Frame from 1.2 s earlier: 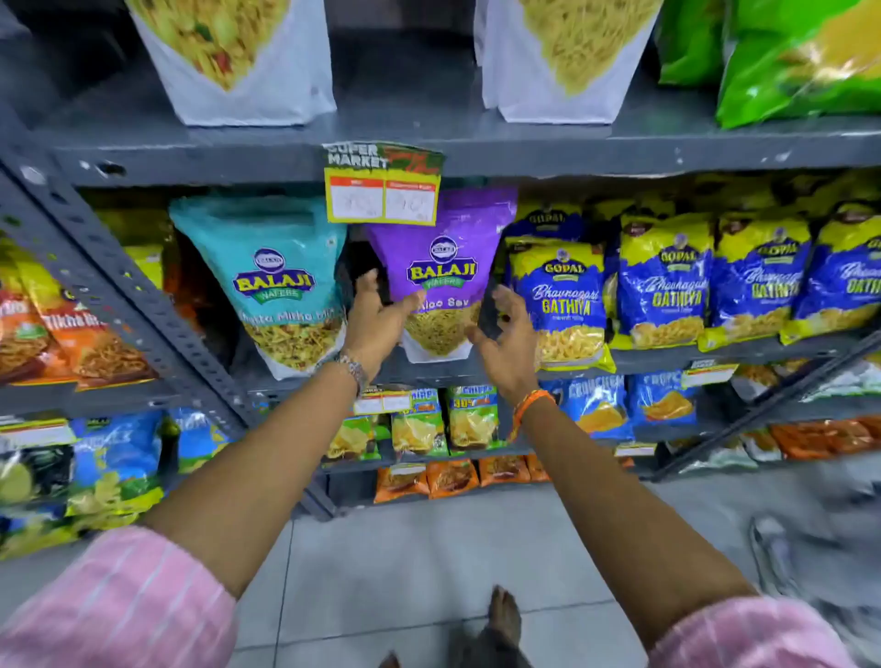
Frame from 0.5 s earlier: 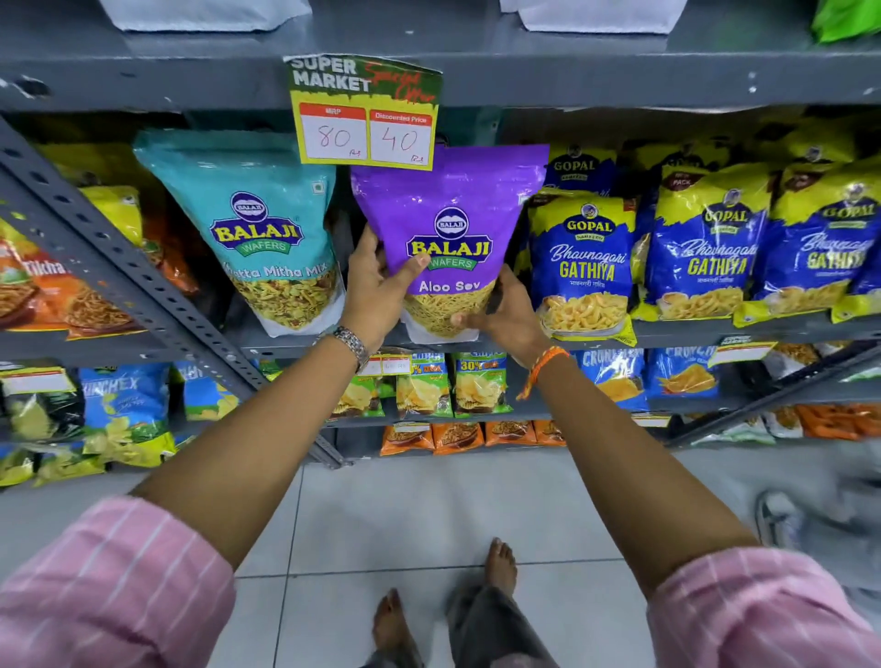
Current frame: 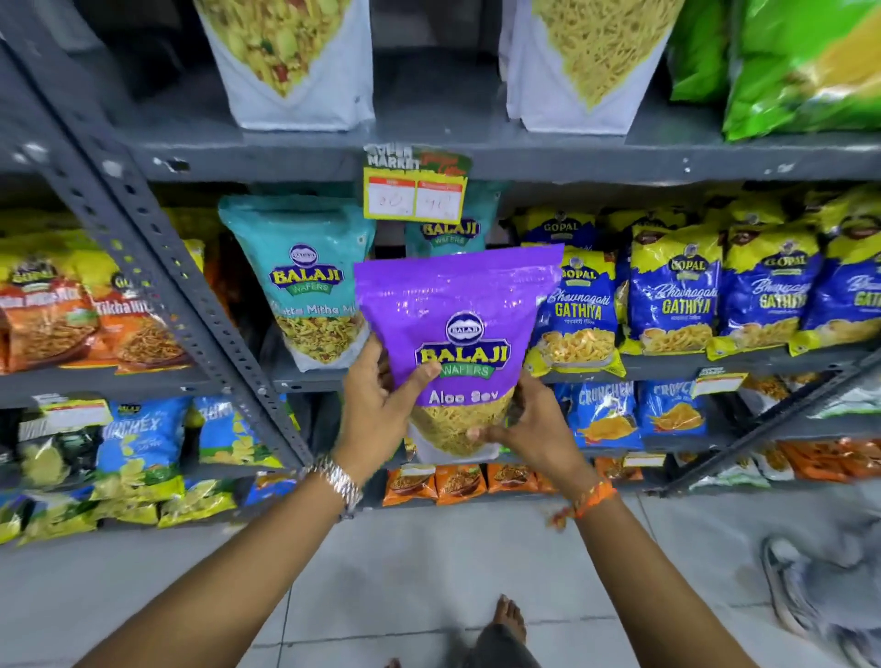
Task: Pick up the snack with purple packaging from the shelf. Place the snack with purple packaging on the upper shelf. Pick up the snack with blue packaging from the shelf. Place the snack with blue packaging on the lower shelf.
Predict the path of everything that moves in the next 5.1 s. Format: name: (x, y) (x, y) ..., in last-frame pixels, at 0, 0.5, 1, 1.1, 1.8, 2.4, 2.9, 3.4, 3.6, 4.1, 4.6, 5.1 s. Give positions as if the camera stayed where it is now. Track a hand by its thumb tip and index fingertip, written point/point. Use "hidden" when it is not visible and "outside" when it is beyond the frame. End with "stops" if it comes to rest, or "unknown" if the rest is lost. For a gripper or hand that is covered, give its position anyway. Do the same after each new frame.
purple Balaji Aloo Sev pouch: (461, 355) (456, 65) outside outside outside outside outside stops
teal-blue Balaji Khatta Mitha Mix pouch: (289, 55) (289, 55) (289, 55) (289, 55) outside outside outside (238, 137) (368, 273) (453, 308) (452, 286) (452, 284)
left hand: (431, 367)/(415, 332) (398, 17)/outside outside outside outside outside outside (202, 121)/(141, 31) (363, 287)/(310, 210) (454, 320)/(424, 276) (453, 302)/(430, 263) (453, 312)/(409, 266)
right hand: (463, 431)/(486, 371) (457, 269)/(506, 177) (433, 33)/outside (425, 14)/outside (415, 66)/outside (410, 63)/outside (147, 81)/outside (290, 291)/(298, 182) (385, 365)/(399, 282) (465, 367)/(471, 318) (466, 346)/(470, 303) (468, 334)/(504, 285)

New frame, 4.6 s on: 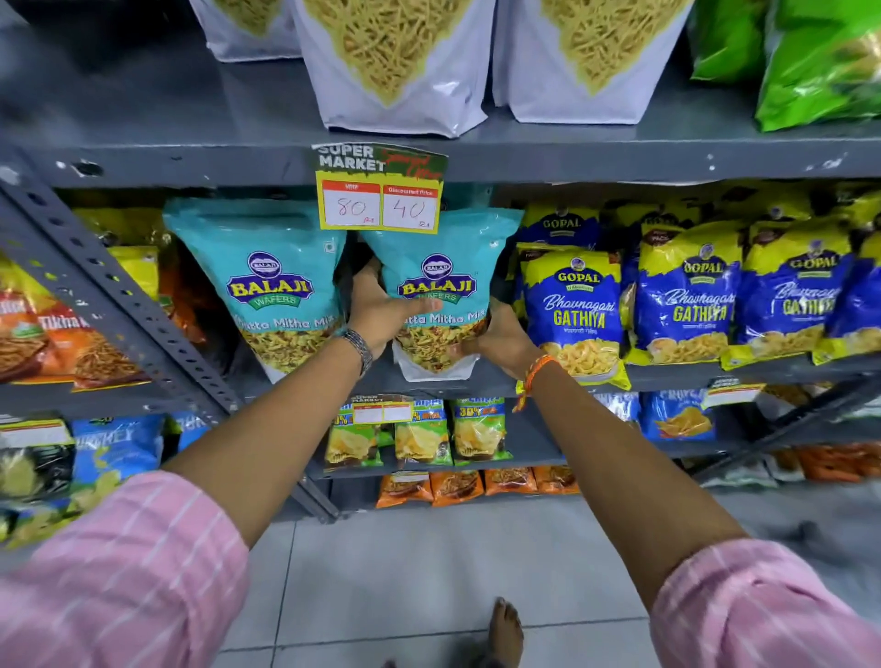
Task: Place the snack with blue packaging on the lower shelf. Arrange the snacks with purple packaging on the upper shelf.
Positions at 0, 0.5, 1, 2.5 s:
purple Balaji Aloo Sev pouch: (392, 55) (392, 55) (392, 55) outside
left hand: (437, 314)/(411, 268) (436, 326)/(388, 272) (309, 103)/(223, 1) outside
right hand: (454, 359)/(459, 311) (453, 351)/(496, 292) (476, 116)/(577, 17) (211, 37)/outside

